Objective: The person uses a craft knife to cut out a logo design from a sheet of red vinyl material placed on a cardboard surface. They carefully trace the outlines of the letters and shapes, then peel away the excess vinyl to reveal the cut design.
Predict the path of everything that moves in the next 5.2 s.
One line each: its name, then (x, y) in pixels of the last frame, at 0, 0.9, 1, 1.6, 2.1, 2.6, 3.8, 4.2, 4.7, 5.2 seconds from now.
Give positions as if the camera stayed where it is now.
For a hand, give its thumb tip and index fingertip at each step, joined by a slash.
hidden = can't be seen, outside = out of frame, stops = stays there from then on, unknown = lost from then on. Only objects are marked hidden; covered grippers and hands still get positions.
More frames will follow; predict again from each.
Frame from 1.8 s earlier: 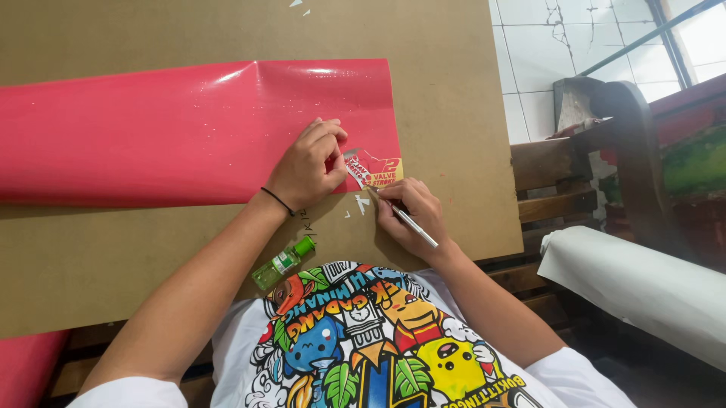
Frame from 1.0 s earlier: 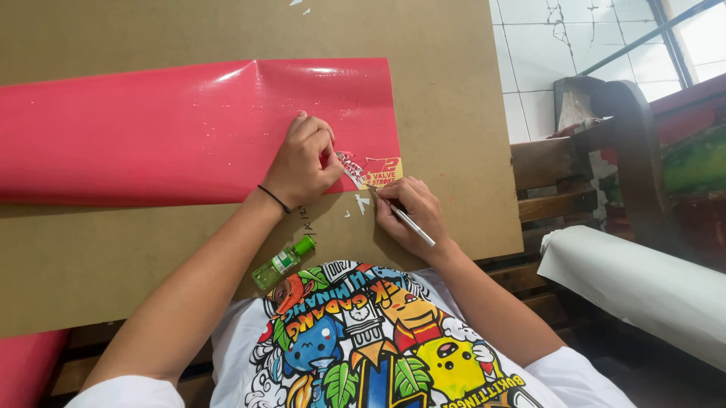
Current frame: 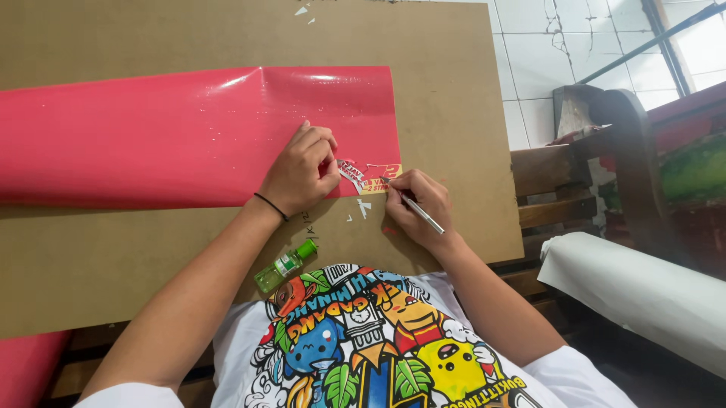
silver craft knife: (413, 206) (409, 207) (415, 204) (413, 204) (419, 209) (414, 189) (400, 200) (395, 200) stops
strip of excess vinyl with white underside: (352, 175) (352, 174) (350, 174) (348, 173) (343, 173) (343, 172) (328, 174) stops
left hand: (332, 164)/(325, 166) (331, 164)/(325, 166) (331, 165)/(324, 167) (329, 164)/(322, 166) (323, 162)/(316, 164) (323, 160)/(315, 160) (302, 163)/(293, 165) (298, 161)/(289, 164) stops
right hand: (394, 188)/(394, 185) (382, 192)/(380, 184) (391, 190)/(391, 183) (388, 188)/(388, 183) (392, 186)/(395, 180) (387, 176)/(383, 168) (373, 191)/(369, 185) (370, 195)/(366, 190) stops

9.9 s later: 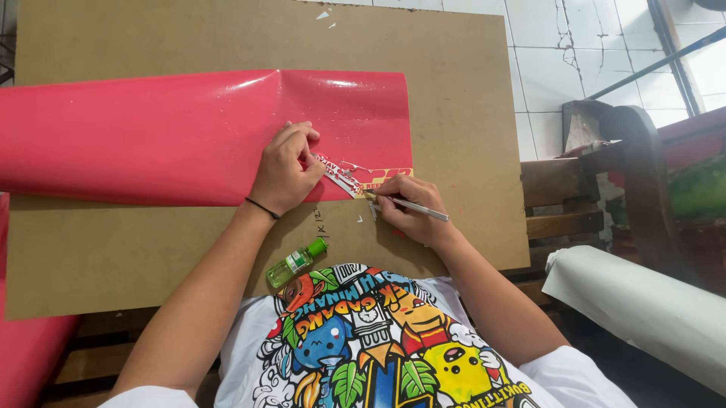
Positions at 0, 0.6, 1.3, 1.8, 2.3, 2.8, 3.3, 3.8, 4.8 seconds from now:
silver craft knife: (406, 204) (406, 203) (418, 198) (415, 198) (414, 194) (409, 198) (410, 197) (408, 190) (375, 186)
strip of excess vinyl with white underside: (339, 176) (340, 176) (338, 175) (333, 171) (331, 175) (328, 173) (327, 173) stops
left hand: (312, 160)/(303, 162) (312, 160)/(303, 162) (308, 157)/(299, 160) (305, 154)/(298, 156) (298, 159)/(290, 163) stops
right hand: (380, 199)/(377, 195) (380, 197)/(377, 194) (393, 183)/(391, 177) (391, 182)/(389, 175) (384, 183)/(385, 172) (381, 184)/(383, 180) (380, 185)/(382, 179) (380, 183)/(379, 170) (345, 184)/(344, 178)

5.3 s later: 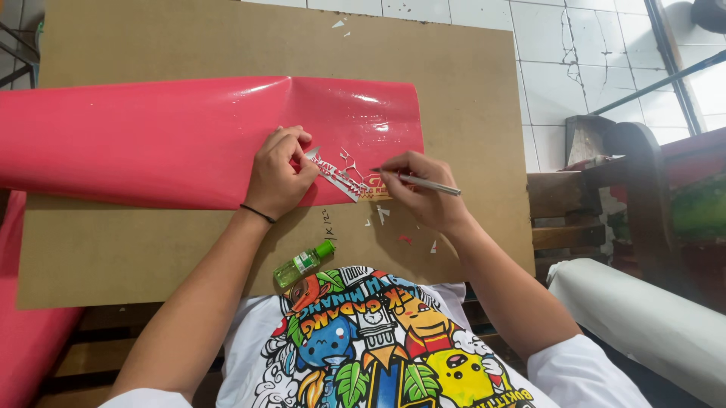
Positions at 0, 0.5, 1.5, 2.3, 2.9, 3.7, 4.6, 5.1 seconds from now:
silver craft knife: (416, 181) (418, 191) (406, 189) (388, 199) (390, 194) (377, 188) (385, 183) (395, 179)
left hand: (306, 161)/(298, 166) (302, 160)/(295, 165) (302, 160)/(297, 165) (303, 161)/(296, 164) (303, 160)/(296, 165) (304, 160)/(297, 166) (307, 157)/(300, 161) (319, 152)/(343, 131)
right hand: (384, 177)/(383, 170) (385, 184)/(385, 176) (375, 183)/(374, 174) (367, 186)/(361, 180) (369, 178)/(363, 174) (355, 174)/(342, 171) (364, 171)/(351, 166) (366, 172)/(360, 164)

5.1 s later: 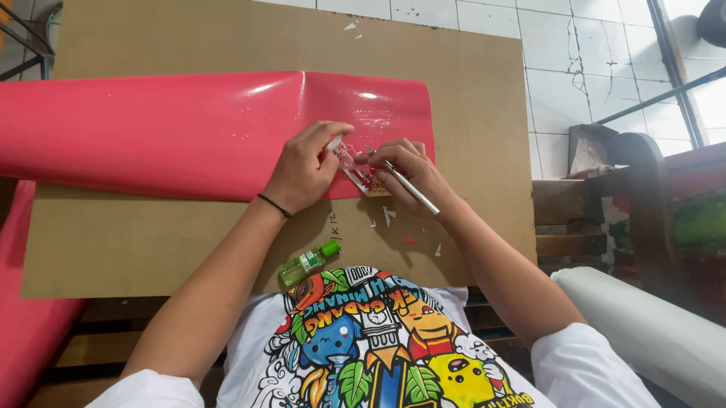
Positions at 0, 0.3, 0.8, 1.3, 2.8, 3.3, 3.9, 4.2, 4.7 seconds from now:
silver craft knife: (403, 181) (409, 180) (413, 177) (417, 177) (420, 206) stops
strip of excess vinyl with white underside: (351, 165) (361, 172) (365, 175) (365, 174) (364, 176) (360, 175) (360, 174) (361, 175) (355, 173)
left hand: (328, 152)/(353, 131) (349, 145)/(352, 159) (360, 162)/(359, 147) (361, 160)/(358, 138) (352, 160)/(355, 142) (349, 160)/(353, 142) stops
right hand: (375, 173)/(369, 165) (379, 171)/(371, 159) (383, 168)/(374, 155) (383, 170)/(372, 156) (393, 196)/(396, 190) (389, 196)/(391, 189) stops

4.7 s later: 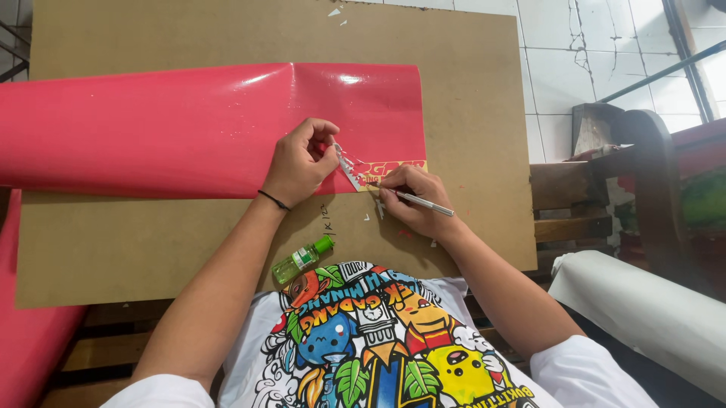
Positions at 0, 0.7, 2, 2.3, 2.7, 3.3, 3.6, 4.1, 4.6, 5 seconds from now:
strip of excess vinyl with white underside: (346, 165) (345, 165) (341, 165) (340, 165) (336, 165) (329, 164) (326, 165) (310, 172) (304, 74) (275, 52)
left hand: (333, 151)/(336, 133) (330, 149)/(333, 131) (325, 147)/(329, 130) (324, 148)/(328, 130) (320, 146)/(323, 128) (312, 141)/(316, 125) (311, 143)/(317, 127) (308, 151)/(318, 138) (294, 46)/(295, 41) (260, 8)/(271, 21)

